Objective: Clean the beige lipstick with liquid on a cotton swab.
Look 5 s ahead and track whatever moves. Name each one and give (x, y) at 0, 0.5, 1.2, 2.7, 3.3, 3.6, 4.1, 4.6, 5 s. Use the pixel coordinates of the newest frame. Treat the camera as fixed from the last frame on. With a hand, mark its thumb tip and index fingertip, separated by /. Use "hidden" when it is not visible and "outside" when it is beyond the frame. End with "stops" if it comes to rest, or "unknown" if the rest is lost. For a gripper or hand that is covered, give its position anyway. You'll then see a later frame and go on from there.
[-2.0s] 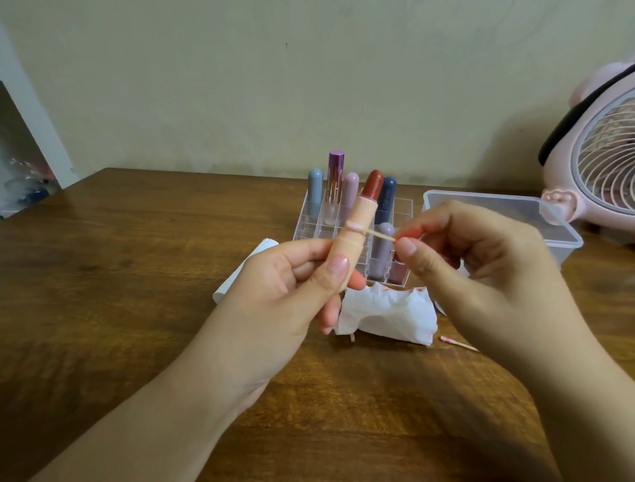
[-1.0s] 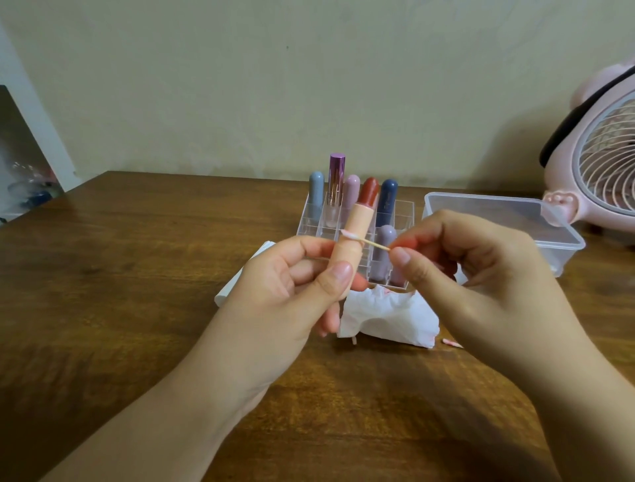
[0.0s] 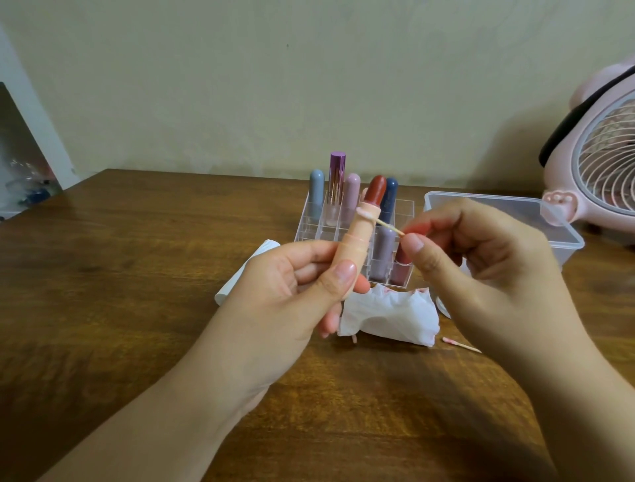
beige lipstick: (358, 235) (357, 235) (355, 234) (349, 232) (349, 225) (349, 227) (344, 225) (336, 218) (340, 224)
cotton swab: (390, 228) (380, 240) (376, 242) (367, 239) (387, 239) (382, 238) (378, 237) (368, 230) (368, 235)
left hand: (359, 263)/(373, 254) (359, 268)/(368, 247) (363, 268)/(363, 244) (362, 273)/(350, 242) (354, 265)/(355, 235) (354, 261)/(364, 236) (350, 257)/(366, 236) (354, 241)/(369, 240) (355, 243)/(362, 240)
right hand: (403, 242)/(401, 245) (396, 250)/(393, 258) (393, 249)/(392, 260) (378, 247)/(383, 261) (386, 239)/(391, 259) (405, 240)/(386, 260) (383, 235)/(386, 258) (375, 231)/(377, 252) (372, 235)/(375, 257)

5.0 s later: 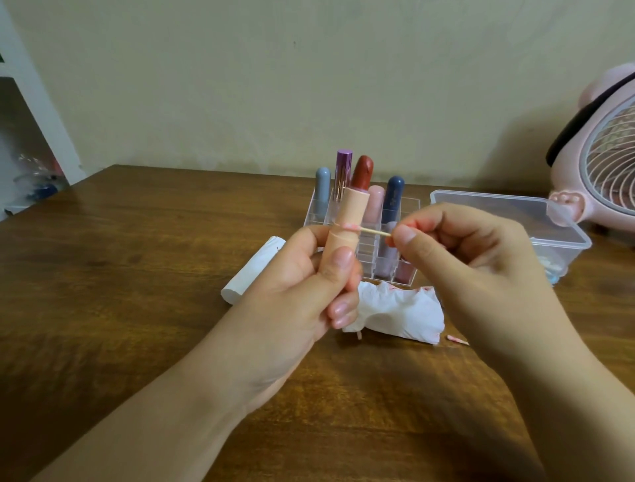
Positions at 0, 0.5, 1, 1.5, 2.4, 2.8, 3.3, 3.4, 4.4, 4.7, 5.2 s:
cotton swab: (376, 232) (371, 229) (367, 229) (387, 219) (388, 227) (390, 230) (380, 235) (382, 235) (371, 237) (365, 242) (379, 235)
left hand: (363, 239)/(370, 237) (346, 241)/(378, 240) (355, 243)/(372, 242) (349, 239)/(382, 249) (350, 244)/(371, 239) (335, 236)/(387, 251) (342, 235)/(394, 252) (344, 236)/(392, 252) (369, 268)/(380, 244) (371, 272)/(358, 241) (362, 256)/(370, 233)
right hand: (380, 231)/(383, 253) (377, 230)/(379, 249) (386, 233)/(377, 251) (404, 224)/(394, 239) (406, 232)/(396, 245) (401, 233)/(397, 244) (396, 239)/(387, 250) (399, 239)/(390, 249) (383, 235)/(380, 260) (381, 247)/(376, 267) (398, 235)/(389, 256)

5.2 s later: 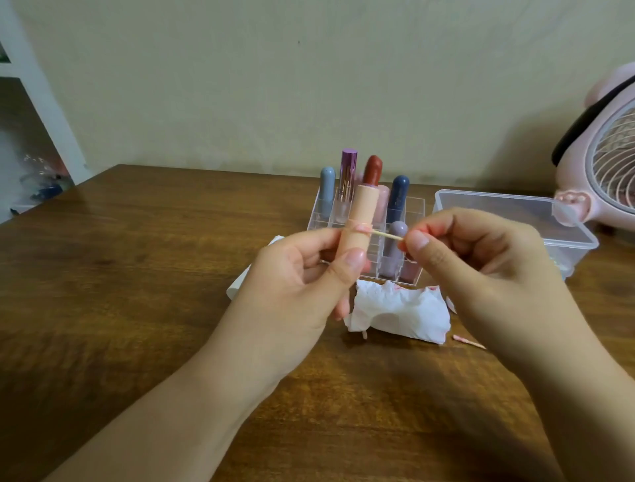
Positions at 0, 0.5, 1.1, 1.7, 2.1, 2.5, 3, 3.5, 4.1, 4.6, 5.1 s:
beige lipstick: (360, 219) (344, 227) (344, 217) (342, 275) (338, 274) (336, 280) (336, 280) (336, 280) (336, 280) (332, 273) (379, 249)
beige lipstick cap: hidden hidden hidden (306, 291) (306, 291) (298, 289) (329, 262) (326, 259) (299, 279) (302, 296) (302, 296)
cotton swab: (387, 235) (350, 242) (400, 243) (400, 243) (395, 246) (397, 243) (371, 259) (358, 276) (380, 286) (384, 289) (390, 293)
left hand: (370, 255)/(377, 232) (371, 258)/(331, 248) (356, 251)/(352, 233) (343, 286)/(340, 285) (347, 290)/(330, 259) (322, 276)/(314, 280) (333, 239)/(345, 263) (323, 235)/(338, 260) (317, 280)/(310, 281) (338, 285)/(321, 251) (384, 278)/(377, 268)
right hand: (407, 234)/(396, 255) (363, 256)/(364, 274) (413, 240)/(404, 261) (418, 239)/(409, 256) (411, 242)/(405, 259) (413, 241)/(407, 256) (388, 268)/(379, 270) (378, 284)/(371, 288) (398, 284)/(392, 292) (354, 272)/(357, 242) (359, 260)/(338, 255)

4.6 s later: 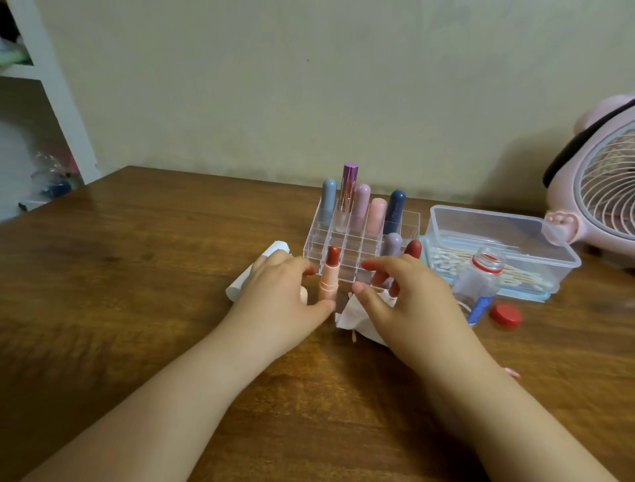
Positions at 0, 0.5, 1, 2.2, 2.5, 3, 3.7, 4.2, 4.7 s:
beige lipstick: (329, 278) (370, 257) (403, 261) (296, 236) (289, 233) (323, 241) (322, 259) (426, 178) (417, 217)
beige lipstick cap: (303, 295) (303, 295) (303, 295) (303, 295) (293, 304) (380, 231) (357, 253) (446, 161) (422, 194)
cotton swab: (380, 298) (385, 303) (389, 308) stops
left hand: (335, 291)/(320, 258) (377, 285)/(371, 276) (412, 316)/(401, 275) (304, 252)/(297, 237) (301, 246)/(294, 232) (329, 256)/(327, 238) (334, 264)/(338, 251) (363, 233)/(364, 224) (373, 247)/(377, 221)
right hand: (350, 279)/(355, 251) (354, 267)/(335, 261) (396, 252)/(359, 260) (318, 304)/(306, 274) (298, 301)/(282, 280) (393, 224)/(386, 204) (357, 250)/(355, 240) (456, 141)/(449, 134) (423, 181)/(422, 174)

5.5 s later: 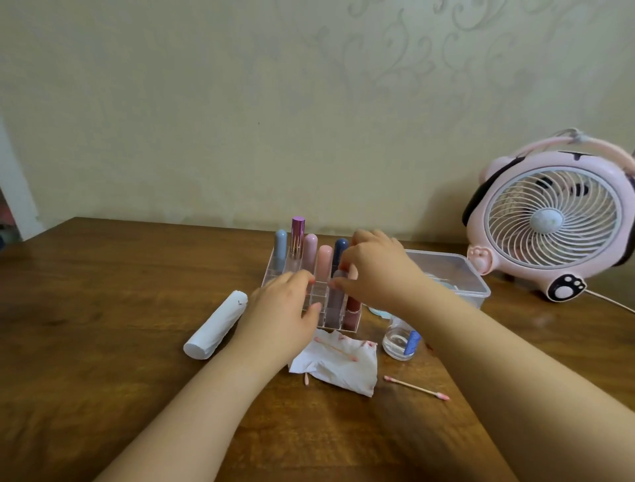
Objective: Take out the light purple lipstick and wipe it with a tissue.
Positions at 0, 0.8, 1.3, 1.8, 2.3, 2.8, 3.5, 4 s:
light purple lipstick: (334, 306) (294, 320) (275, 295) (258, 288) (263, 288) (305, 312) (310, 301) (315, 291)
light purple lipstick cap: (338, 281) (315, 300) (334, 284) (283, 341) (283, 346) stops
left hand: (321, 294)/(318, 268) (303, 331)/(306, 318) (283, 311)/(278, 295) (269, 303)/(263, 289) (271, 303)/(272, 291) (304, 328)/(321, 318) (316, 310)/(316, 306) (321, 322)/(304, 301)
right hand: (326, 272)/(339, 270) (305, 295)/(308, 299) (332, 276)/(327, 283) (277, 337)/(281, 320) (291, 318)/(291, 296) (311, 295)/(297, 287) (314, 295)/(293, 286) (322, 285)/(301, 272)

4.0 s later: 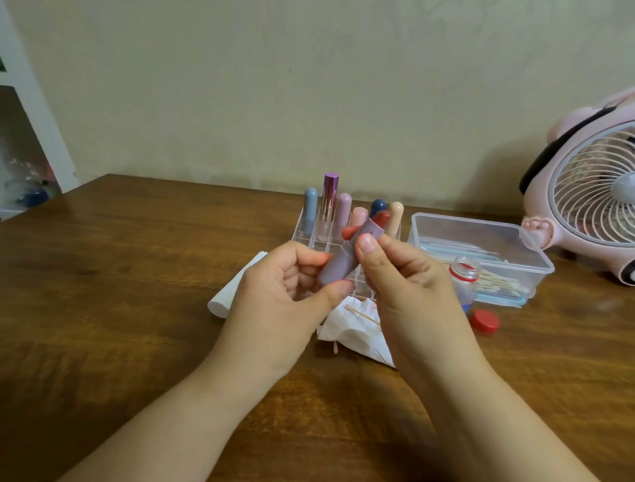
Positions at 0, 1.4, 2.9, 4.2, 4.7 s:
light purple lipstick: (352, 251) (320, 253) (318, 244) (351, 262) (352, 263)
white tissue: (355, 330) (359, 333) (352, 293) (332, 246) (333, 246)
left hand: (357, 287)/(338, 262) (319, 277)/(319, 267) (333, 253)/(327, 248) (343, 263)/(367, 286) (345, 267)/(367, 290)
right hand: (362, 244)/(337, 229) (344, 345)/(348, 316) (371, 250)/(372, 254) (355, 246)/(325, 264) (360, 240)/(330, 271)

